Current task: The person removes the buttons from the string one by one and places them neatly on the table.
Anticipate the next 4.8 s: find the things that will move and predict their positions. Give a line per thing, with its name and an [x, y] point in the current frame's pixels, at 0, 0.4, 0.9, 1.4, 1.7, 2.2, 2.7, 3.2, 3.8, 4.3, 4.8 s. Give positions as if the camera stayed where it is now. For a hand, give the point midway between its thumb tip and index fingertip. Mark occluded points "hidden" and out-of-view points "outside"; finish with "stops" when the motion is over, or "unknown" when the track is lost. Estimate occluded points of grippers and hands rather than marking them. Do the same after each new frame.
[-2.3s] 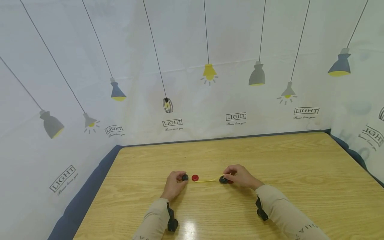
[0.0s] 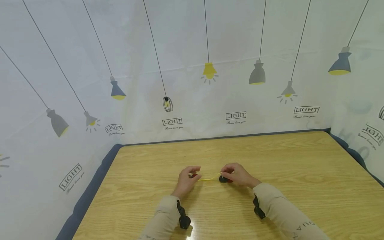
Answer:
yellow string: [209, 179] [214, 177] [217, 173] [217, 174] stops
left hand: [201, 169] [211, 168] [216, 169] [217, 172] stops

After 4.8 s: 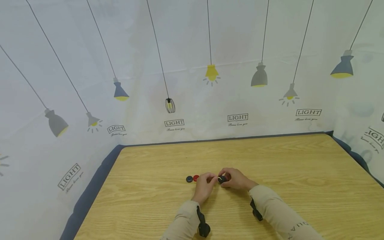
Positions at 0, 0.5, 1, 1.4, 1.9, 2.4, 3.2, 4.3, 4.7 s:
black button: [222, 179] [222, 178] [221, 179] [220, 177] [219, 177] [218, 179] [215, 177] [200, 177] [192, 177]
yellow string: [218, 178] [218, 179] [217, 180] [216, 178] [216, 178] [217, 178] [218, 179] [213, 177] [210, 177]
left hand: [217, 175] [216, 174] [214, 174] [213, 174] [215, 175] [217, 174] [215, 174] [202, 174] [194, 174]

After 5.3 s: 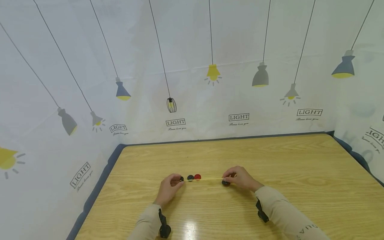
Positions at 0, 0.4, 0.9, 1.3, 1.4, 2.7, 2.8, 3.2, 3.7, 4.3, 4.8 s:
yellow string: [209, 179] [209, 182] [209, 182] [208, 182] [209, 182] [194, 184] stops
left hand: [184, 176] [182, 177] [184, 175] [185, 175] [185, 175] [221, 175] [221, 175] [220, 175] stops

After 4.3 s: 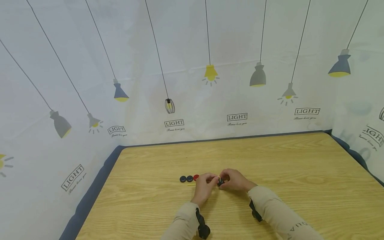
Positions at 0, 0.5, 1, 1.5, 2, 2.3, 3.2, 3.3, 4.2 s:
yellow string: [193, 185] [192, 185] [215, 180] [216, 180] [216, 181] [215, 181] [215, 181] [215, 180] [218, 183]

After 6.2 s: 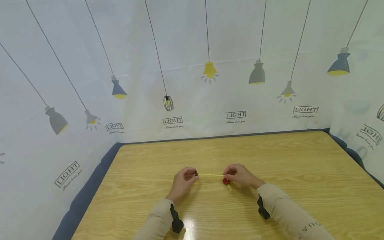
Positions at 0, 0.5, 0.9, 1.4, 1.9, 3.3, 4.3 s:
black button: [196, 173] [185, 175] [177, 175] [171, 176] [171, 176] hidden [174, 178]
yellow string: [212, 175] [209, 176] [208, 176] [207, 182] [207, 183] [208, 183] [218, 178]
left hand: [197, 171] [189, 172] [180, 172] [174, 173] [174, 174] [190, 169] [218, 174]

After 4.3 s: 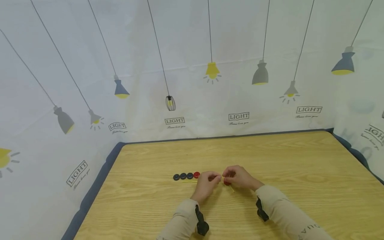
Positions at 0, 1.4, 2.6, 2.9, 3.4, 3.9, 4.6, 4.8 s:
red button: [227, 182] hidden [221, 179] [221, 178] [221, 178] [221, 178] [218, 176] [218, 176]
yellow string: [221, 178] [220, 189] [219, 186] [219, 187] [219, 187] [218, 186] [219, 190] [219, 190]

